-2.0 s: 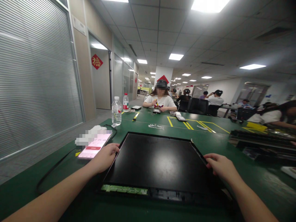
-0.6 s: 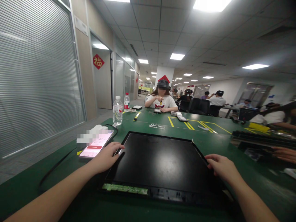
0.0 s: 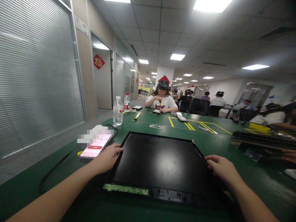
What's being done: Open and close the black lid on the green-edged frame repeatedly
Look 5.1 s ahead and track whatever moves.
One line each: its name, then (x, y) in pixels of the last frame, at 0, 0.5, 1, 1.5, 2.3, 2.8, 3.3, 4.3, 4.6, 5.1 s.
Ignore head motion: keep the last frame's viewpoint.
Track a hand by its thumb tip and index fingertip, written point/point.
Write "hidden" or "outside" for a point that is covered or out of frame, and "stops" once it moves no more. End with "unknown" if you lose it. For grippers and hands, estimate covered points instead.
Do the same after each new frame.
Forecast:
flat black display panel (lid): (160, 161) (160, 161) (160, 161) (160, 161) (160, 161) (162, 158) (162, 158) (162, 156) stops
left hand: (118, 154)/(125, 150) (116, 154)/(124, 151) (118, 153)/(124, 149) (118, 154)/(121, 144) (121, 153)/(123, 149) (124, 146)/(125, 142) (126, 145)/(122, 138) (129, 149)/(129, 139) (129, 149)/(130, 139) (128, 146)/(129, 137)

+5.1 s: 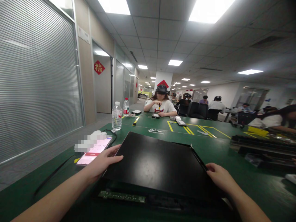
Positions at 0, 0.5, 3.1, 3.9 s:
flat black display panel (lid): (159, 162) (160, 163) (232, 158) (233, 158)
left hand: (125, 156)/(127, 145) (125, 155)/(127, 144) (122, 167)/(128, 158) (124, 168)/(129, 161)
right hand: (209, 171)/(204, 168) (209, 171)/(205, 168) (242, 168)/(250, 170) (238, 169)/(247, 170)

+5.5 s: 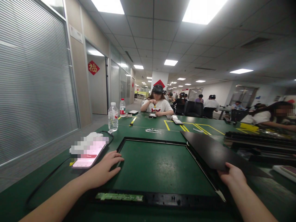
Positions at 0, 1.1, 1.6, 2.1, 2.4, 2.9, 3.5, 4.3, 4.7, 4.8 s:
flat black display panel (lid): hidden (219, 149) (194, 148) (165, 148) (165, 138) (160, 149) (159, 157) stops
left hand: (120, 167)/(125, 161) (120, 166)/(125, 158) (115, 146)/(118, 141) (113, 147)/(115, 137) (113, 146)/(111, 135) (117, 149)/(117, 143) (121, 158)/(119, 151) stops

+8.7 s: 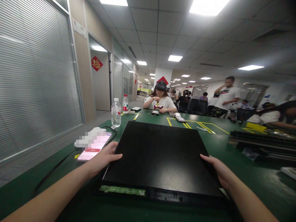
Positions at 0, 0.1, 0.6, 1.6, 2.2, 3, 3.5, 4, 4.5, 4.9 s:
left hand: (124, 153)/(123, 146) (123, 154)/(122, 145) (123, 155)/(123, 147) (123, 155)/(123, 147) (122, 147)/(120, 143) (124, 149)/(121, 145) (126, 150)/(123, 145) stops
right hand: (199, 156)/(196, 154) (199, 155)/(196, 153) (199, 156)/(196, 154) (200, 161)/(196, 150) (205, 155)/(204, 148) (202, 153)/(201, 150) (203, 152)/(202, 150) (203, 153)/(202, 152) stops

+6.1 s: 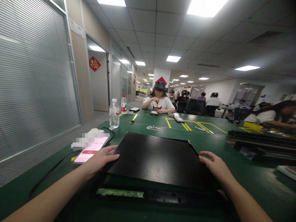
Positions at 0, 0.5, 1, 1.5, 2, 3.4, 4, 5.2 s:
right hand: (200, 156)/(199, 154) (199, 158)/(199, 156) (199, 158)/(198, 158) stops

